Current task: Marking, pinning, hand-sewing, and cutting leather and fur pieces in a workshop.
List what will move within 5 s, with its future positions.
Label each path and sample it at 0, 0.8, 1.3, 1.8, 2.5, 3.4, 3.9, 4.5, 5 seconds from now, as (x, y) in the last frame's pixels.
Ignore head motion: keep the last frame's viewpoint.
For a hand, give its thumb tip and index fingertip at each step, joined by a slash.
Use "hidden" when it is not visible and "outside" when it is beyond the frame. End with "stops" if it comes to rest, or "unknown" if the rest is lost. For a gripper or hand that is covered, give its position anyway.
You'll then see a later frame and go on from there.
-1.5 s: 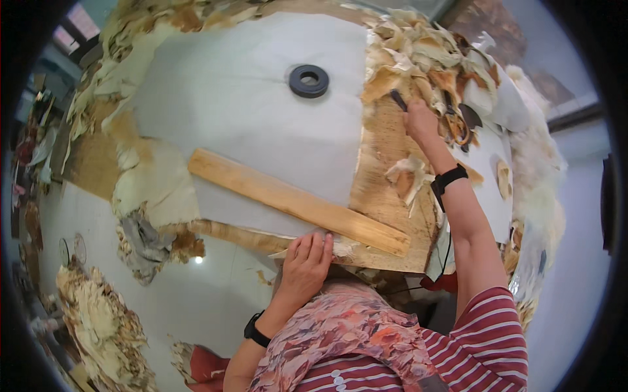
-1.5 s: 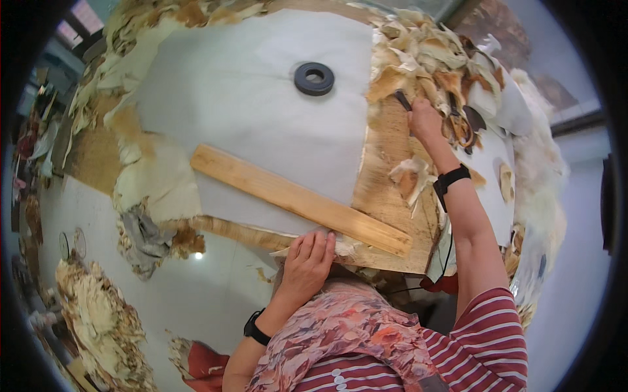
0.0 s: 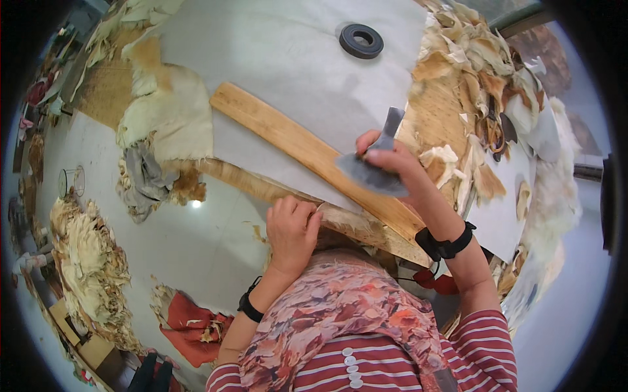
long wooden straightedge: (319, 160) (319, 160) (319, 160) (319, 160) (313, 159) (375, 117) (382, 113) stops
dark fan-bladed leather knife: (379, 157) (345, 190) (366, 200) (407, 200) (352, 185) (388, 112) (385, 116) (363, 166) (381, 178)
thin fur trimming strip: (332, 210) (331, 214) (339, 218) (314, 241) hidden hidden hidden hidden hidden
left hand: (321, 214)/(313, 213) (316, 211)/(313, 212) (323, 219)/(322, 221) (298, 261)/(297, 258) (267, 194)/(272, 185) (264, 185)/(271, 183) (329, 169)/(339, 149) (345, 183)/(343, 178) (358, 195)/(360, 188)
right hand: (378, 145)/(363, 147) (336, 208)/(329, 201) (359, 218)/(352, 212) (383, 211)/(378, 209) (334, 196)/(356, 174) (364, 104)/(387, 119) (327, 135)/(347, 137) (368, 205)/(374, 196) (367, 201)/(371, 197)

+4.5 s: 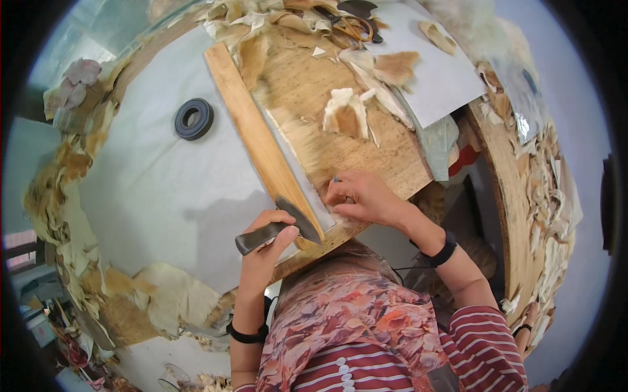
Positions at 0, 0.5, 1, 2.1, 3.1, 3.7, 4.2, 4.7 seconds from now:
long wooden straightedge: (263, 149) (263, 149) (263, 149) (263, 149) (263, 149) (263, 149) (263, 149) (275, 130)
dark fan-bladed leather knife: (278, 230) (298, 215) (308, 214) (314, 223) (319, 226) (264, 239) (260, 236) (283, 135)
small pale fur scrap: (332, 209) (333, 210) (335, 210) (343, 215) (347, 216) hidden hidden hidden
cream hide with tan fur flap: (165, 297) (165, 297) (165, 297) (165, 297) (165, 297) (165, 297) (165, 297) (178, 289)
left hand: (295, 228)/(292, 224) (315, 219)/(311, 212) (326, 217)/(319, 208) (334, 226)/(327, 219) (342, 228)/(332, 222) (289, 242)/(285, 235) (263, 252)/(249, 226) (147, 279)/(140, 277)
right hand: (334, 207)/(330, 197) (332, 201)/(331, 196) (329, 198)/(329, 196) (336, 206)/(338, 202) (353, 218)/(347, 216) (402, 272)/(399, 248) (266, 252)/(243, 216) (272, 144)/(290, 111)

